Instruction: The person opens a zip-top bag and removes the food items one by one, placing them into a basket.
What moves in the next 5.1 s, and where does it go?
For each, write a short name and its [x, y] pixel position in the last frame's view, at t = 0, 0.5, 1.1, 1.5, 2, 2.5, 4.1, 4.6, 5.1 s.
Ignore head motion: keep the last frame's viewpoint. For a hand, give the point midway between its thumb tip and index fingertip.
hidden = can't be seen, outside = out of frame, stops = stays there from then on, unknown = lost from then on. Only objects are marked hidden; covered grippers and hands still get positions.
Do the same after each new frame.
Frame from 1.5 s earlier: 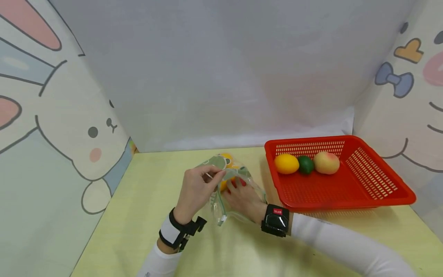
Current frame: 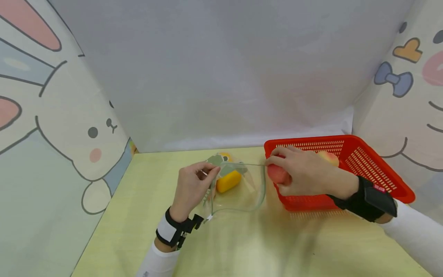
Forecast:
red apple: [279, 174] [289, 177] [287, 183] [293, 182] stops
right hand: [276, 177] [289, 181] [286, 185] [285, 180] [286, 179] [279, 171] unknown

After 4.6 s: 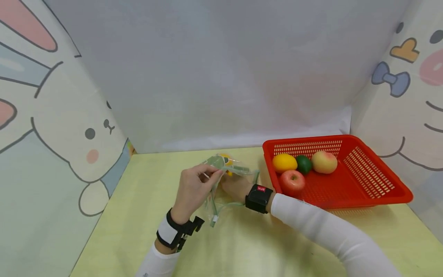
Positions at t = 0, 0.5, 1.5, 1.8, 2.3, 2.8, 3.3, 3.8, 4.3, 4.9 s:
oblong yellow mango: hidden hidden [263, 199] [290, 187] [307, 172] [314, 177] [313, 179] [320, 182] stops

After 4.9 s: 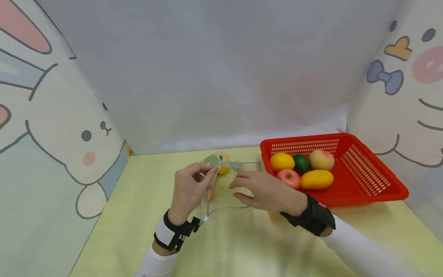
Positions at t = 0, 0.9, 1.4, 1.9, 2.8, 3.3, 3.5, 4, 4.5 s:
red apple: [209, 193] hidden hidden hidden [261, 194] [310, 158] [329, 158] [342, 169] [342, 173]

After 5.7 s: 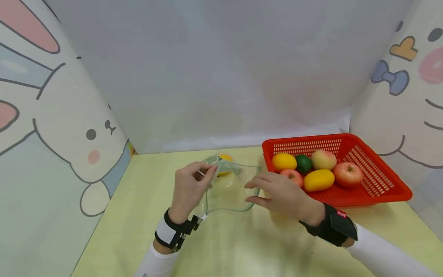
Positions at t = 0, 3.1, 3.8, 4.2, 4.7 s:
cream-colored dumpling: [226, 191] hidden [248, 190] [293, 177] [298, 187]

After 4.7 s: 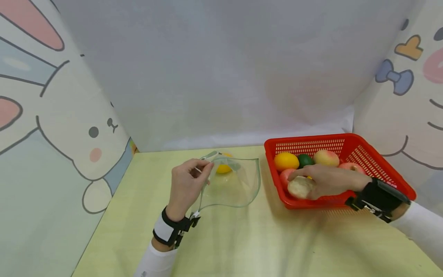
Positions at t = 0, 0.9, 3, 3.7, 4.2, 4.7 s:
clear zip-top bag with green print: [229, 180] [229, 180] [222, 173] [226, 164] [227, 166] [228, 169]
yellow lemon: [224, 165] [224, 165] hidden hidden [229, 185] [278, 185]
left hand: [217, 166] [218, 165] [235, 178] [232, 178] [223, 174] [224, 179]
right hand: [300, 189] [287, 176] [311, 181] unknown

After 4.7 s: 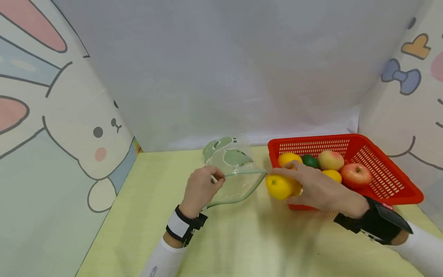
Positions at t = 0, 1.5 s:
yellow lemon: [282, 185] [348, 186]
right hand: [280, 188] [346, 185]

